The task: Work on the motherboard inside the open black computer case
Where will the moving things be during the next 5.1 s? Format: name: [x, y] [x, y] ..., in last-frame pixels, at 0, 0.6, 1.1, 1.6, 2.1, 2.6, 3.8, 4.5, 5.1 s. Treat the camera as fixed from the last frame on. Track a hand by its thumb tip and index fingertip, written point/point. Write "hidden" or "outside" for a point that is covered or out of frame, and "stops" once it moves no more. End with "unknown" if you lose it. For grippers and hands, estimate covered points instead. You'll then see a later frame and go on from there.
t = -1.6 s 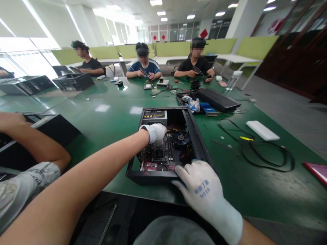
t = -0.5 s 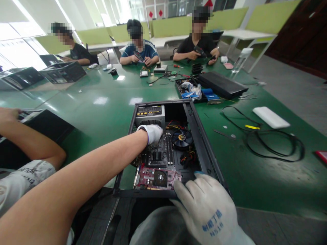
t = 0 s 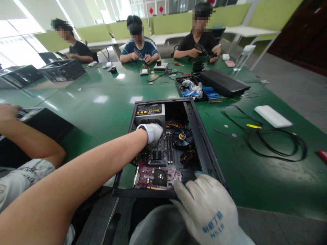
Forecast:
open black computer case: [168, 148] [167, 147] [167, 147] [167, 148] [167, 145] [163, 108] [165, 123] [168, 147] [169, 146]
left hand: [155, 144]/[158, 137] [156, 145]/[158, 137] [155, 147]/[158, 140] [157, 149]/[158, 139] [165, 140]/[162, 133] [157, 93]/[152, 92] [161, 118]/[158, 111] [157, 145]/[160, 138] [155, 143]/[159, 137]
right hand: [177, 196]/[174, 184] [177, 194]/[175, 183] [177, 196]/[175, 184] [177, 196]/[175, 184] [174, 188]/[178, 179] [167, 120]/[173, 113] [174, 148]/[176, 140] [181, 193]/[179, 184] [182, 192]/[179, 182]

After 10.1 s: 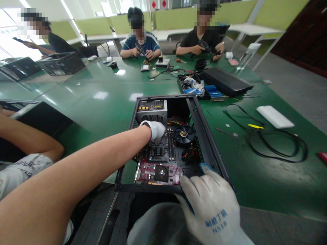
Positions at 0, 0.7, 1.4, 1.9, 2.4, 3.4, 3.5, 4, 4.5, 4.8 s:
open black computer case: [170, 143] [170, 143] [169, 143] [170, 143] [170, 143] [170, 143] [170, 143] [170, 143] [165, 121] [163, 100]
left hand: [157, 144]/[160, 136] [157, 144]/[159, 135] [158, 142]/[160, 134] [157, 140]/[160, 133] [157, 144]/[160, 135] [157, 144]/[160, 135] [157, 143]/[160, 135] [157, 145]/[161, 134] [161, 115]/[161, 109] [152, 90]/[151, 83]
right hand: [181, 192]/[180, 182] [182, 191]/[180, 181] [181, 191]/[180, 182] [182, 191]/[180, 182] [182, 191]/[181, 182] [182, 191]/[180, 182] [182, 191]/[180, 182] [178, 192]/[180, 181] [170, 146]/[179, 143] [167, 109]/[173, 104]

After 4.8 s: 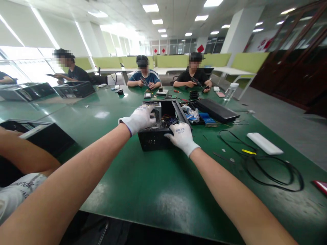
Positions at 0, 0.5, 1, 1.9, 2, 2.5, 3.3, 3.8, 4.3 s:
open black computer case: [163, 126] [160, 114] [165, 134] [170, 172] stops
left hand: [155, 119]/[154, 113] [149, 126]/[148, 120] [156, 131]/[154, 122] [156, 167]/[158, 159] stops
right hand: [167, 134]/[172, 130] [166, 119]/[168, 114] [167, 151]/[172, 145] [184, 226]/[182, 216] [185, 226]/[181, 216] [184, 226]/[180, 213] stops

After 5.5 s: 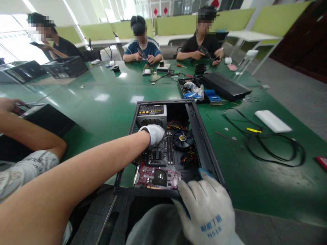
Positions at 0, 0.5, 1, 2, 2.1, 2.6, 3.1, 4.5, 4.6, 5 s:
open black computer case: [168, 148] [168, 147] [167, 148] [158, 90] [158, 87] [158, 91] [162, 123] [168, 147] stops
right hand: [180, 197]/[177, 186] [179, 196]/[177, 185] [180, 195]/[178, 185] [166, 99]/[169, 93] [166, 95]/[169, 90] [166, 103]/[169, 96] [170, 149]/[174, 143] [181, 195]/[179, 185] stops

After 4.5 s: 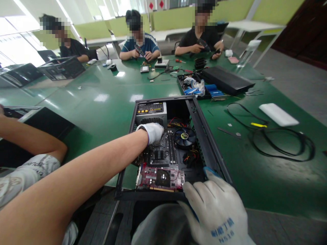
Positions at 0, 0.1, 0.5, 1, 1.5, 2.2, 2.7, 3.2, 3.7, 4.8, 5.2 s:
open black computer case: [170, 147] [170, 147] [170, 147] [170, 147] [170, 147] [169, 146] [169, 146] [165, 121] [157, 88] [164, 124] [169, 148]
left hand: [156, 145]/[159, 138] [156, 144]/[159, 138] [155, 143]/[159, 137] [156, 144]/[159, 137] [157, 145]/[160, 138] [157, 145]/[161, 138] [161, 145]/[163, 134] [160, 108]/[157, 102] [147, 98]/[145, 92] [159, 117]/[159, 113] [160, 144]/[160, 137]
right hand: [185, 198]/[183, 187] [186, 197]/[183, 187] [185, 198]/[183, 186] [184, 198]/[182, 186] [184, 197]/[182, 187] [184, 199]/[183, 187] [182, 200]/[183, 186] [173, 145]/[183, 141] [170, 94]/[172, 88] [173, 152]/[179, 146] [185, 194]/[186, 189]

